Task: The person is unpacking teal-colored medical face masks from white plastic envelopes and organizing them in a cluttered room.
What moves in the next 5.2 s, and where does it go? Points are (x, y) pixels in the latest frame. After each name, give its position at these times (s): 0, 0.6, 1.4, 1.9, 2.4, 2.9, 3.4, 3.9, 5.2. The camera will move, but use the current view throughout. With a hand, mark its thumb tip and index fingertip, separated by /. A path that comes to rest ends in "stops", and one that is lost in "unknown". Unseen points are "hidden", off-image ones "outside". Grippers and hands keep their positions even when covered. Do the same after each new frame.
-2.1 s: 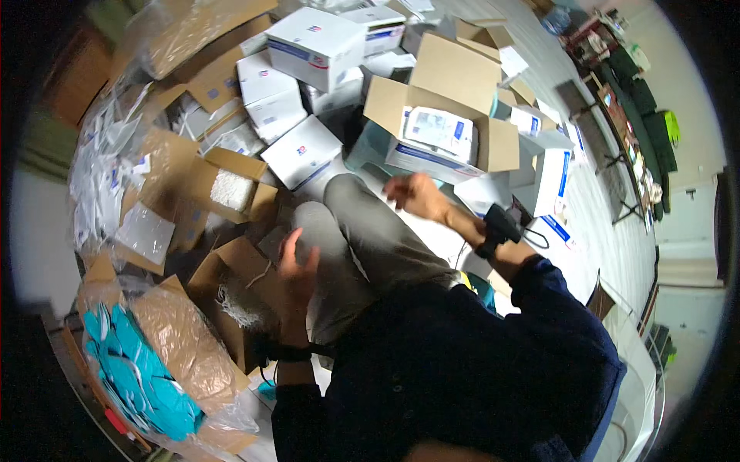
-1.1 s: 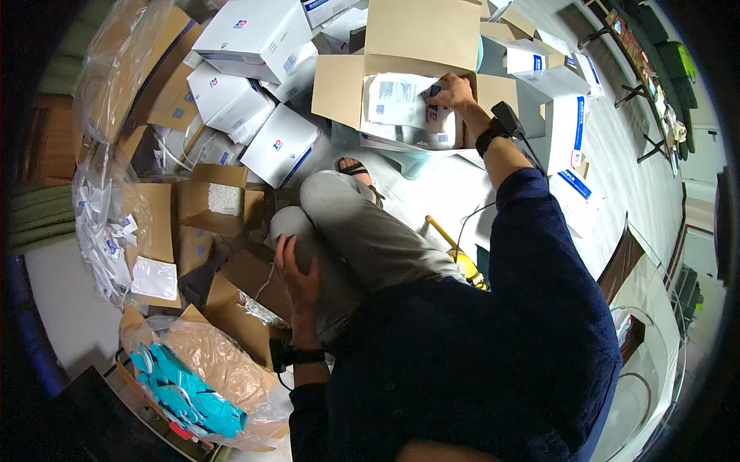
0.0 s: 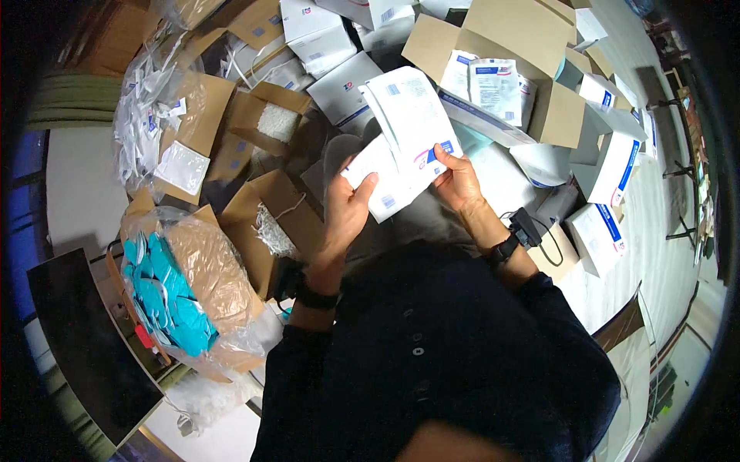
bunch of white plastic mask envelopes: (405, 136) (392, 173) (388, 200) (377, 204) (379, 228) (369, 213) (384, 209) (390, 216) (374, 242)
left hand: (375, 175)/(375, 160) (325, 171)/(289, 149) (381, 205)/(374, 198) (432, 231)/(431, 227) (390, 219)/(383, 219) (411, 208)/(405, 205) (451, 273)/(433, 271) (392, 177)/(389, 161) (399, 259)/(375, 219)
right hand: (437, 145)/(429, 137) (437, 168)/(433, 157) (385, 201)/(387, 195) (416, 161)/(419, 170) (412, 176)/(398, 183) (402, 186)/(409, 195) (429, 174)/(436, 189) (415, 174)/(424, 169) (390, 161)/(394, 176)

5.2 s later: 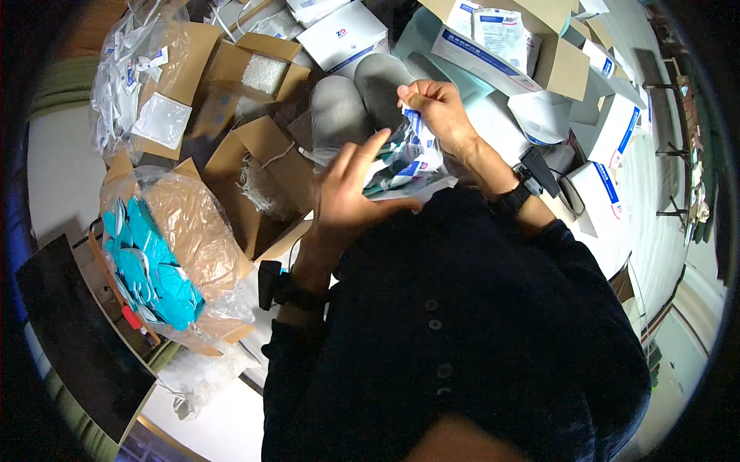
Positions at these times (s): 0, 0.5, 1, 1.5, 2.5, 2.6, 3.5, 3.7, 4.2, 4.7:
bunch of white plastic mask envelopes: (393, 162) (381, 145) (378, 149) (366, 155) (405, 111) (405, 110) (462, 109) (467, 110) (468, 115) (452, 97)
teal face mask with white straps: hidden hidden hidden hidden (408, 125) (409, 124) (457, 125) (475, 129) (464, 149) (461, 100)
teal face mask with white straps: hidden hidden hidden hidden hidden hidden hidden (440, 76) (418, 92) (296, 110)
teal face mask with white straps: hidden hidden hidden hidden hidden hidden (406, 108) (320, 133) (386, 203) (386, 203)
left hand: (414, 190)/(388, 143) (407, 153)/(389, 158) (329, 128)/(346, 129) (331, 147)/(347, 150) (341, 126)/(359, 115) (347, 129)/(359, 116) (370, 130)/(354, 130) (295, 141)/(280, 129) (379, 130)/(372, 116) (273, 141)/(267, 143)
right hand: (398, 89)/(402, 107) (409, 68)/(408, 86) (442, 60)/(425, 68) (403, 175)/(364, 138) (459, 90)/(460, 93) (460, 88)/(462, 93) (471, 106)/(463, 92) (486, 103)/(479, 92) (480, 102)/(468, 88) (478, 93)/(472, 81)

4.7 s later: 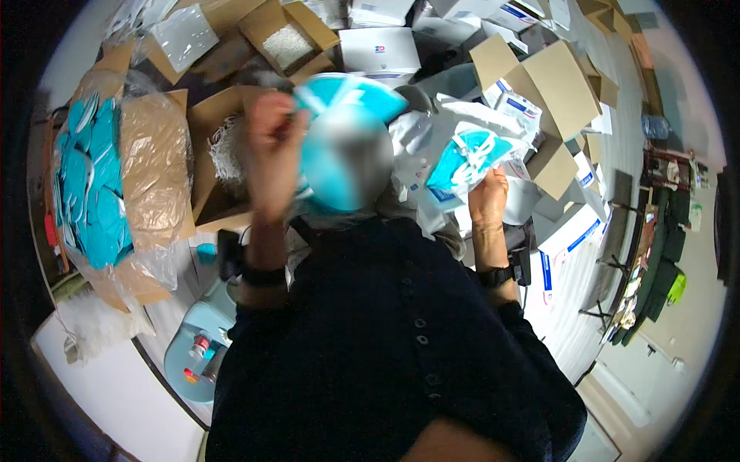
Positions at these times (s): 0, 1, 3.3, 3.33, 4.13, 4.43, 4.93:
bunch of white plastic mask envelopes: (460, 156) (487, 81) hidden hidden hidden hidden hidden
teal face mask with white straps: (466, 162) (343, 208) (398, 175) (399, 176) (421, 144) (461, 133) (454, 132)
teal face mask with white straps: (349, 102) (418, 181) stops
left hand: (307, 117)/(299, 116) (376, 170)/(364, 172) (382, 159)/(384, 142) (384, 164)/(386, 144) (381, 139)/(381, 132) (382, 119)/(386, 118) (417, 131)/(411, 125)
right hand: (483, 163)/(484, 150) (512, 118)/(505, 129) (448, 152)/(443, 154) (447, 156)/(443, 158) (457, 162)/(450, 159) (478, 142)/(487, 136) (482, 127)/(485, 122)

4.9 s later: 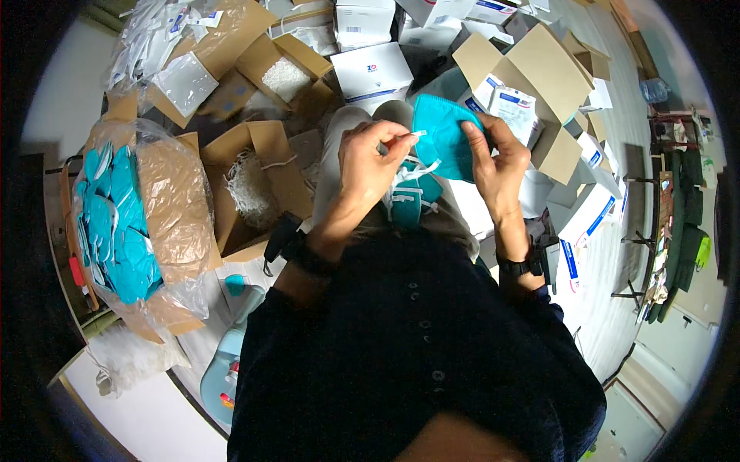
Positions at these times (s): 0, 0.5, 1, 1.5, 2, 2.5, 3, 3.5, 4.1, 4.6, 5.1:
teal face mask with white straps: (445, 136) (453, 128) (490, 133) (435, 147) (444, 155) (436, 154) (449, 190) (445, 158) (483, 188) hidden hidden
teal face mask with white straps: (413, 191) (413, 191) (413, 191) (413, 191) (413, 191) (413, 191) (413, 191) (413, 191) (418, 185) (433, 168) (436, 155)
left hand: (412, 141)/(405, 136) (439, 172)/(430, 163) (340, 151)/(356, 150) (411, 139)/(425, 167) (426, 156)/(423, 183) (400, 170)/(398, 198) (389, 192)/(378, 217) (410, 172)/(431, 180) (408, 173)/(404, 163) (401, 179)/(392, 168) (392, 139)/(393, 131)
right hand: (469, 126)/(472, 121) (473, 111)/(470, 109) (504, 122)/(500, 124) (433, 146)/(422, 129) (454, 130)/(468, 140) (459, 116)/(472, 127) (490, 120)/(497, 128) (487, 126)/(484, 143) (477, 164)/(478, 169) (449, 170)/(451, 171) (457, 192)/(452, 181)

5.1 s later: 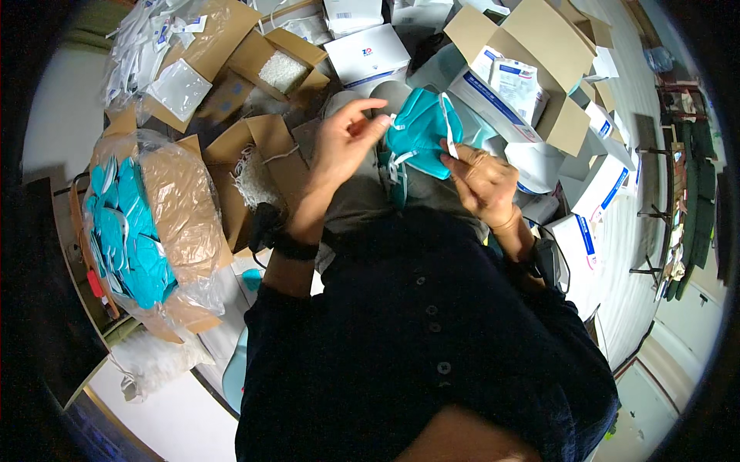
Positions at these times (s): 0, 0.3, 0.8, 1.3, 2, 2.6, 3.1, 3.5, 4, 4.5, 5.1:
teal face mask with white straps: hidden hidden hidden (454, 137) (454, 155) (453, 171) (455, 162) hidden hidden hidden (456, 163)
teal face mask with white straps: (423, 133) (439, 118) (448, 109) (447, 103) (431, 110) (436, 115) (428, 126) (453, 122) (423, 121) (437, 155) (458, 149)
teal face mask with white straps: (397, 185) (397, 185) (397, 185) (397, 185) (397, 185) (397, 185) (397, 185) (397, 185) (397, 185) (397, 185) (399, 155)
left hand: (384, 121)/(385, 112) (405, 134)/(397, 140) (420, 146)/(421, 144) (319, 106)/(342, 118) (408, 154)/(408, 167) (435, 149)/(428, 167) (435, 152)/(430, 173) (419, 175)/(418, 194) (412, 133)/(442, 157) (405, 147)/(420, 148) (390, 153)/(386, 165)
right hand: (455, 170)/(448, 159) (470, 157)/(465, 147) (476, 140)/(473, 132) (463, 137)/(467, 128) (418, 149)/(413, 146) (464, 113)/(455, 121) (458, 96)/(454, 98) (473, 74)/(469, 81) (457, 99)/(447, 113) (486, 100)/(473, 118) (463, 126)/(464, 129)

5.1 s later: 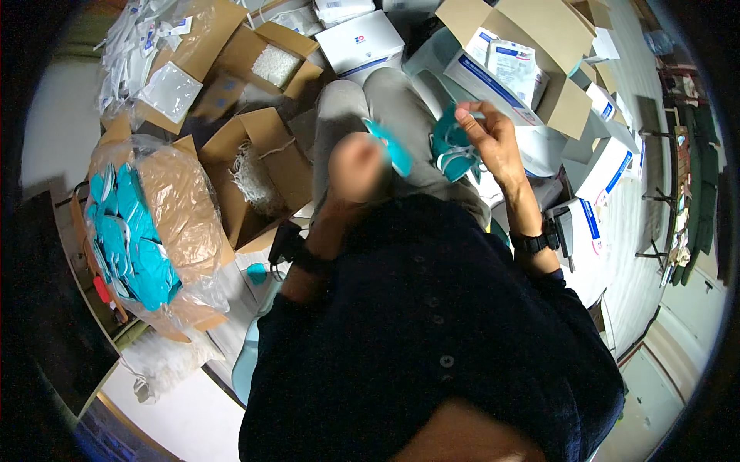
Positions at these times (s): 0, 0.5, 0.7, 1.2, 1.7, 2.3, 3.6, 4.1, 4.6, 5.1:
teal face mask with white straps: (453, 150) (439, 142) (441, 141) (444, 138) (454, 141) hidden hidden hidden hidden (378, 153)
teal face mask with white straps: (451, 139) (439, 142) (441, 141) (444, 138) (454, 141) hidden hidden (399, 114) (343, 121) (374, 152)
teal face mask with white straps: (388, 147) (418, 85) (402, 91) (409, 91) (432, 91) (481, 98) (344, 110) (330, 103) (224, 127) (345, 155)
left hand: (385, 142)/(381, 155) (377, 128)/(379, 120) (389, 112)/(382, 92) (395, 110)/(396, 108) (390, 169)/(389, 164) (367, 118)/(388, 143) (393, 156)/(404, 174) (261, 73)/(273, 73) (264, 85)/(279, 80) (337, 121)/(357, 120)
right hand: (459, 112)/(460, 115) (459, 85)/(455, 84) (458, 83)/(450, 83) (465, 78)/(455, 88) (474, 82)/(475, 95) (447, 105)/(448, 88) (455, 76)/(452, 67) (432, 66)/(421, 80) (394, 66)/(385, 85) (433, 168)/(425, 155)

